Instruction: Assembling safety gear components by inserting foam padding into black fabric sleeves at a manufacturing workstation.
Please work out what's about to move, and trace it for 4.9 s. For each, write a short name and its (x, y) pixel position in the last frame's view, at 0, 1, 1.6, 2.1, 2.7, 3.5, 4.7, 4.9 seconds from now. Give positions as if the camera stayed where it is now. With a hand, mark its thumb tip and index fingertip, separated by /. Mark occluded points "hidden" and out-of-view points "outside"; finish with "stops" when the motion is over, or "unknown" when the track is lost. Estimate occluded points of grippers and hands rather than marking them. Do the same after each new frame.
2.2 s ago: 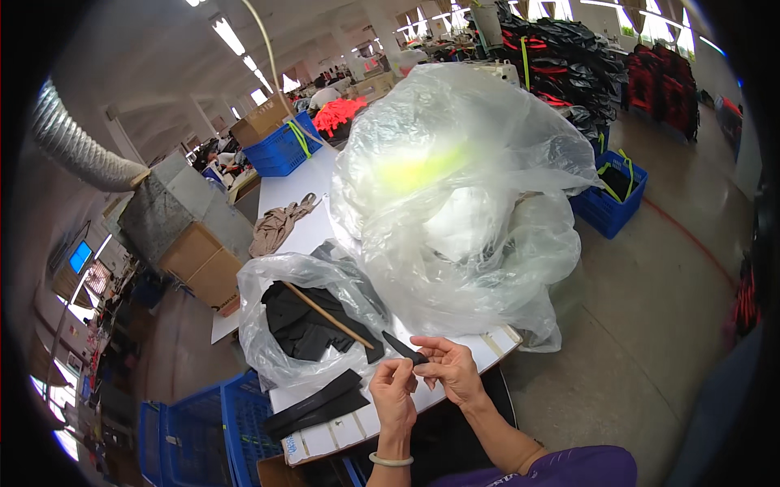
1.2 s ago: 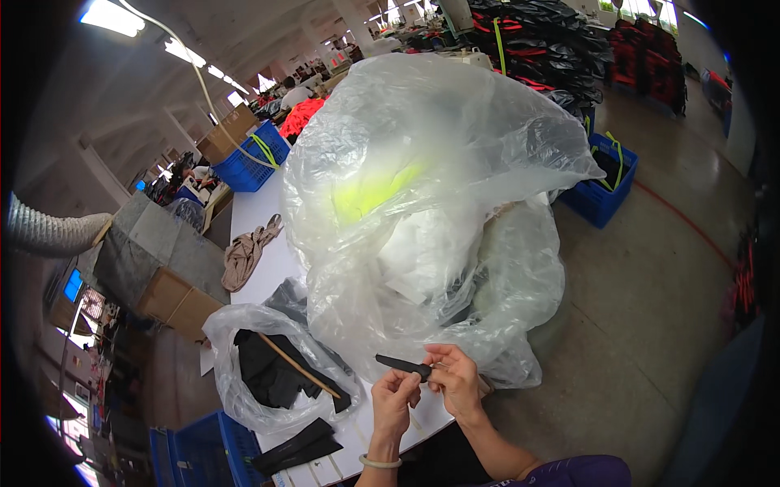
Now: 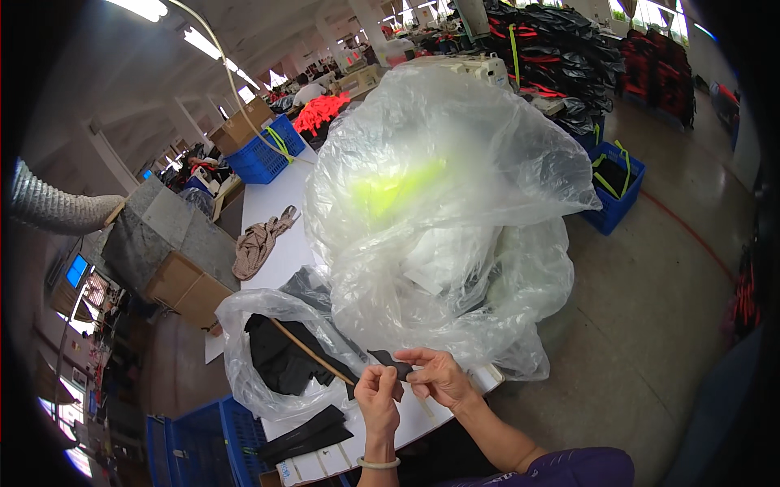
short black fabric sleeve: (390, 363) (390, 368) (387, 372) (373, 365) (395, 379) (360, 411) (338, 424) (336, 426)
left hand: (389, 368)/(391, 376) (378, 379)/(379, 375) (388, 380)/(390, 367) (360, 380)/(366, 363) (375, 391)/(383, 376) (323, 407)/(348, 396) (304, 408)/(326, 422) (319, 408)/(337, 423)
right hand: (412, 380)/(400, 358) (400, 377)/(405, 371) (398, 383)/(407, 376) (392, 369)/(398, 364) (403, 377)/(396, 375) (370, 422)/(369, 445) (351, 424)/(348, 436) (352, 434)/(345, 430)

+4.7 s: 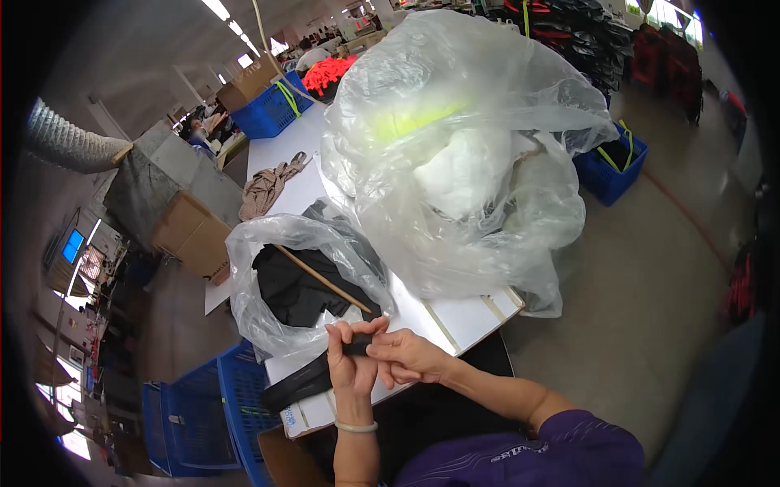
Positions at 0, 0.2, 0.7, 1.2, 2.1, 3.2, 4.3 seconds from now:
short black fabric sleeve: (358, 345) (355, 349) (336, 346) (351, 354) (352, 358) (261, 355) (319, 359)
wooden stick: (323, 280) (323, 280) (323, 280) (323, 280) (323, 280) (360, 369) (311, 345)
left hand: (322, 327)/(346, 342) (338, 327)/(357, 344) (341, 327)/(366, 334) (327, 332)/(342, 349) (339, 338)/(347, 363) (247, 341)/(264, 351) (355, 355)/(362, 383)
right hand: (374, 343)/(369, 359) (372, 359)/(363, 355) (356, 348)/(350, 347) (370, 353)/(364, 349) (370, 377)/(356, 364) (451, 378)/(441, 373) (392, 393)/(374, 387)

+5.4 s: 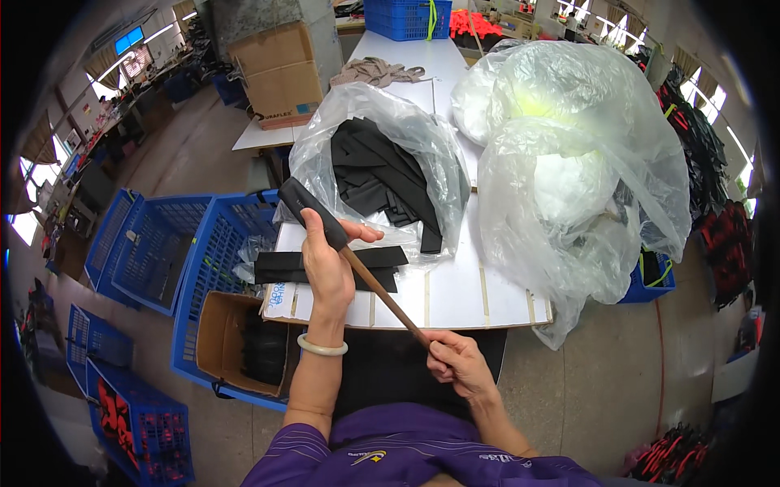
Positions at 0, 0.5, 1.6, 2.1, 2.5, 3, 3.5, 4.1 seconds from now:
short black fabric sleeve: (313, 213) (352, 249) (380, 288) (347, 250) (384, 288) (409, 303) (413, 303) (417, 311)
wooden stick: (372, 282) (404, 207) hidden (417, 209) stops
long black webbing strap: hidden hidden hidden (403, 211) (460, 308) (465, 311) (489, 306) (452, 312)
left hand: (299, 214)/(359, 236) (357, 246)/(387, 273) (398, 285)/(406, 272) (342, 239)/(375, 236) (396, 281)/(405, 274) (428, 300)/(440, 295) (434, 301)/(444, 298) (434, 309)/(441, 304)
right hand: (434, 345)/(420, 337) (445, 250)/(445, 235) (344, 162)/(341, 159) (417, 216)/(420, 215) (486, 338)/(488, 339) (479, 319)/(481, 297) (521, 324)/(522, 323) (444, 323)/(459, 310)

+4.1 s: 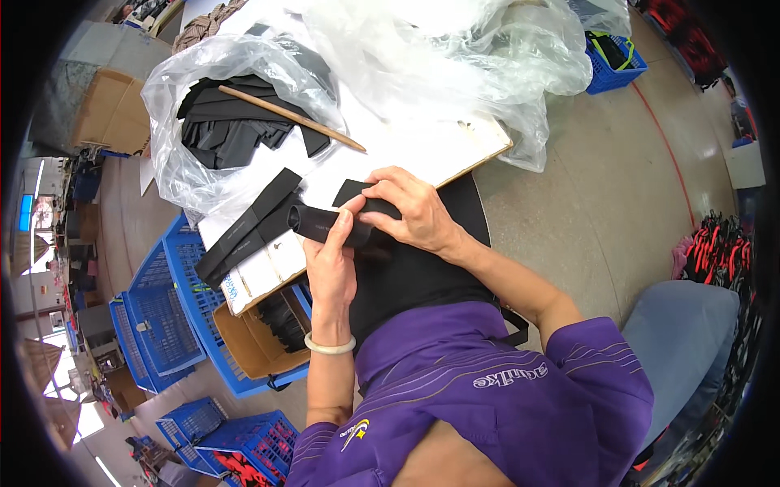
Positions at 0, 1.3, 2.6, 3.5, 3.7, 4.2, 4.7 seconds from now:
short black fabric sleeve: (328, 225) (301, 217) (263, 184) (350, 235) (365, 257) (384, 267) (368, 248)
long black webbing strap: (369, 201) (364, 225) (340, 230) (360, 212) (385, 260) (397, 254) (362, 240)
left hand: (343, 212)/(353, 199) (313, 193)/(315, 186) (297, 174)/(309, 170) (381, 225)/(382, 214) (395, 246)/(389, 224) (411, 281)/(417, 264) (380, 217)/(409, 228)
right hand: (369, 217)/(375, 195) (362, 226)/(367, 221) (347, 238)/(329, 220) (386, 173)/(356, 123) (393, 266)/(363, 257) (424, 240)/(410, 231) (347, 188)/(334, 168)

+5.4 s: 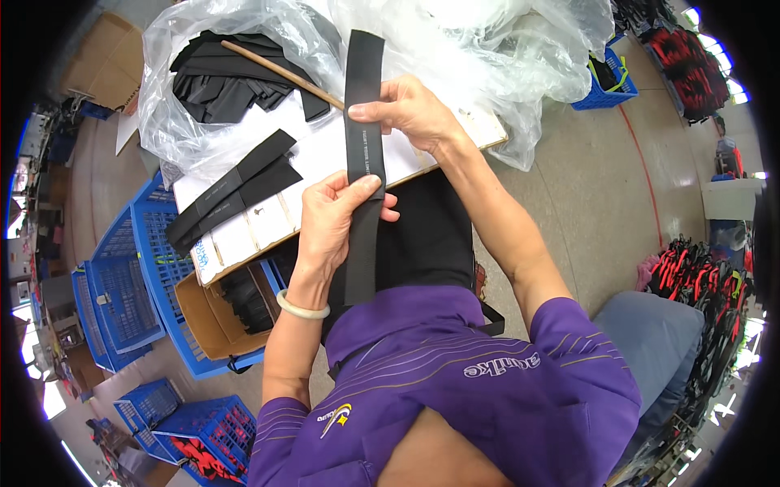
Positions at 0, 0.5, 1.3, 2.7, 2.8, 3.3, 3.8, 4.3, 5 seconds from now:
short black fabric sleeve: (364, 155) (359, 153) (370, 163) (312, 138) (314, 137) (348, 114) (304, 124) (319, 153) (294, 149)
long black webbing strap: (364, 168) (359, 160) (370, 163) (318, 143) (320, 142) (344, 114) (311, 125) (319, 153) (299, 152)
left hand: (376, 180)/(378, 182) (375, 190)/(372, 185) (396, 189)/(393, 187) (296, 112)/(326, 113) (296, 109)/(326, 111) (285, 79)/(316, 65) (268, 89)/(298, 113) (291, 117)/(310, 141) (339, 128)/(339, 119)
right hand: (352, 115)/(357, 117) (348, 91)/(351, 109) (343, 133)/(345, 135) (378, 168)/(385, 159) (377, 168)/(384, 158) (374, 156)/(389, 120) (422, 57)/(430, 57) (440, 23)/(441, 24) (363, 144)/(360, 135)

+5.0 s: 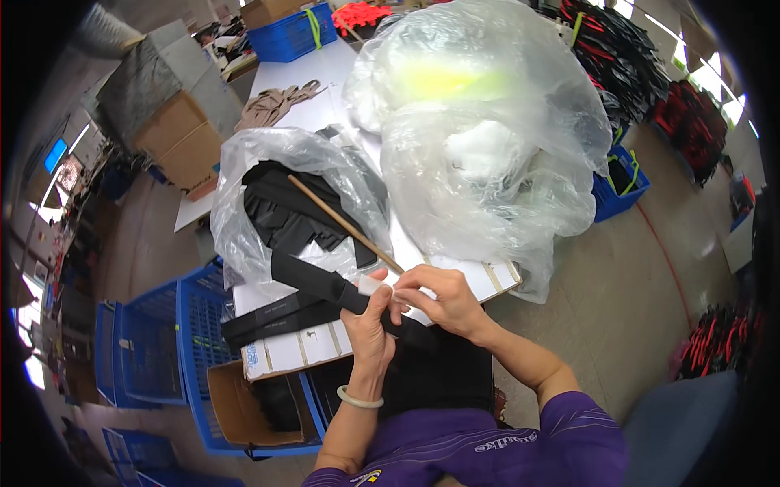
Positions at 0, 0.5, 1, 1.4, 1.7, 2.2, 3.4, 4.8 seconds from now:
short black fabric sleeve: (350, 297) (342, 306) (333, 312) (337, 312) (322, 315) (328, 312) (343, 322) (423, 309)
long black webbing strap: (353, 300) (342, 306) (347, 318) (348, 316) (340, 321) (341, 320) (343, 322) (421, 311)
white foam padding strip: (380, 290) (374, 297) (388, 327) (383, 331) (375, 327) (363, 329) hidden hidden
left hand: (386, 286)/(385, 276) (374, 294)/(380, 286) (291, 276)/(314, 293) (297, 282)/(323, 299) (286, 285)/(313, 303) (290, 284)/(316, 302) (310, 292)/(343, 310) (433, 339)/(435, 307)
right hand: (403, 300)/(401, 291) (394, 303)/(398, 290) (398, 332)/(406, 323) (378, 333)/(393, 327) (389, 333)/(398, 320) (384, 336)/(385, 326) (384, 335)/(392, 326) (465, 316)/(464, 302)

